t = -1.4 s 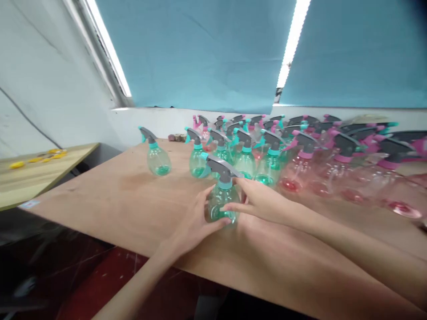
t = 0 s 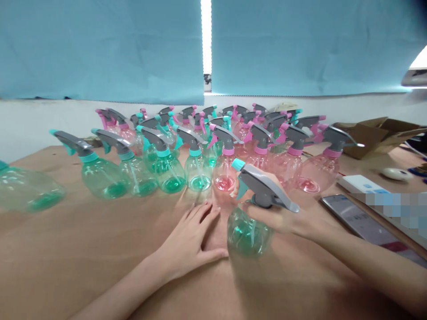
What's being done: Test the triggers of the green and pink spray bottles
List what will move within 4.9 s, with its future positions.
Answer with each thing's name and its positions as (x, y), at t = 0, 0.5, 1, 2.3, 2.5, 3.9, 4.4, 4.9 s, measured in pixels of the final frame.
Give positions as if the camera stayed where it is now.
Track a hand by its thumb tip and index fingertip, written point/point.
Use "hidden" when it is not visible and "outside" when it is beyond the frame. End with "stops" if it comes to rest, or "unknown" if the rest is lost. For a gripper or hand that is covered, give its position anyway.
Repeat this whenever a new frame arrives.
left hand: (228, 256)/(224, 211) (224, 250)/(220, 209) stops
right hand: (247, 203)/(247, 199) (232, 200)/(222, 180) (231, 204)/(223, 188) (237, 202)/(236, 204) (240, 204)/(235, 201) (239, 203)/(232, 207) (236, 201)/(222, 180) (237, 200)/(219, 178)

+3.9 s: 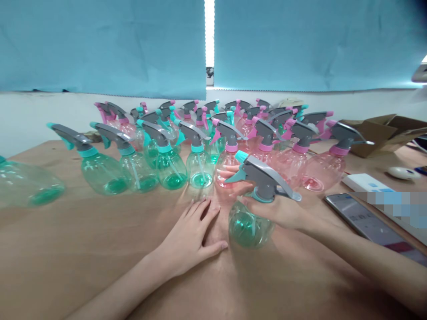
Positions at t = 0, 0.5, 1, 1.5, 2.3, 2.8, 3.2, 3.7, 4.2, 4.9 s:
right hand: (243, 200)/(236, 204) (240, 198)/(225, 177) (241, 198)/(223, 175) unknown

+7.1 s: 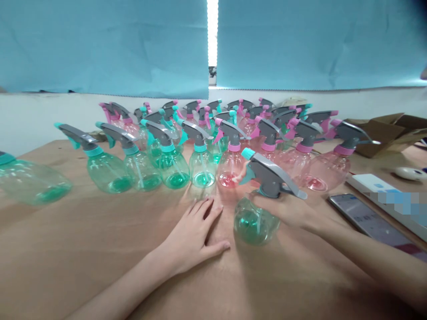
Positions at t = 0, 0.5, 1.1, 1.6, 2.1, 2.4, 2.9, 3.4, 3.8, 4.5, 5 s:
green spray bottle with grey trigger head: (259, 210) (257, 206) (257, 206) (256, 205) (256, 206) (226, 211) (78, 225) (69, 189) (71, 183) (73, 173) (73, 173)
green spray bottle with grey trigger head: (107, 168) (107, 168) (107, 168) (107, 168) (107, 168) (107, 168) (107, 168) (105, 176) (110, 172) (107, 180) (113, 216)
left hand: (228, 246)/(223, 209) (229, 246)/(223, 209) (229, 246)/(224, 209) (228, 246)/(223, 209) (229, 246)/(225, 209) (227, 244)/(217, 198) (83, 235)/(69, 216) (65, 194)/(49, 183) (70, 187)/(56, 179) (46, 192)/(28, 176) (70, 263)/(54, 234)
right hand: (253, 193)/(246, 189) (247, 191)/(234, 176) (243, 189)/(234, 176) (245, 189)/(242, 194) (239, 187)/(238, 191) (206, 194)/(203, 173) (56, 236)/(85, 195) (85, 186)/(105, 168) (86, 181)/(106, 174) (83, 189)/(102, 166) (86, 238)/(110, 200)

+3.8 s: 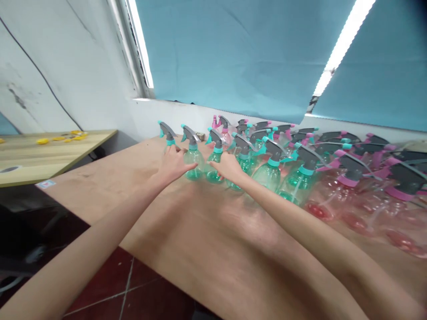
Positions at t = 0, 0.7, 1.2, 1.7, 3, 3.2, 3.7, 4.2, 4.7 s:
green spray bottle with grey trigger head: (217, 160) (215, 165) (230, 194) (324, 238) (406, 249) stops
left hand: (197, 163)/(189, 155) (197, 162)/(187, 149) (220, 214)/(204, 191) unknown
right hand: (209, 162)/(216, 161) (209, 167)/(218, 154) (229, 202)/(234, 182) (339, 260)/(345, 247) (398, 227)/(379, 209) (409, 229)/(391, 216) (398, 223)/(375, 198) unknown

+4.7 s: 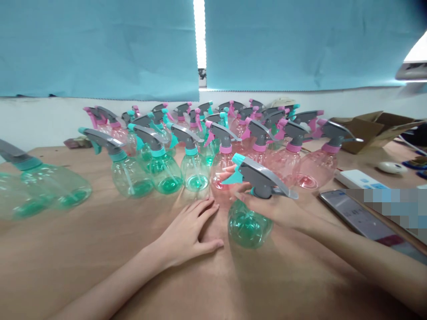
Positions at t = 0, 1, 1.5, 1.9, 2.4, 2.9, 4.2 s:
right hand: (238, 194)/(239, 195) (244, 196)/(242, 203) (241, 190)/(231, 184) unknown

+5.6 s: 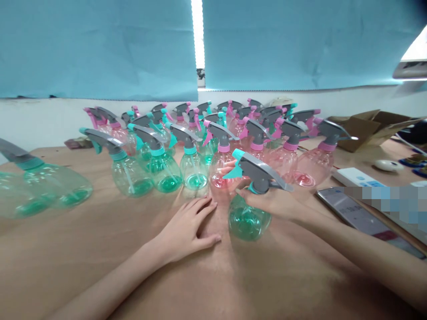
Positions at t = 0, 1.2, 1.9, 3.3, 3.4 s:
right hand: (237, 192)/(225, 181) (245, 192)/(228, 176) (239, 190)/(227, 183) (243, 193)/(231, 188) (242, 192)/(229, 185)

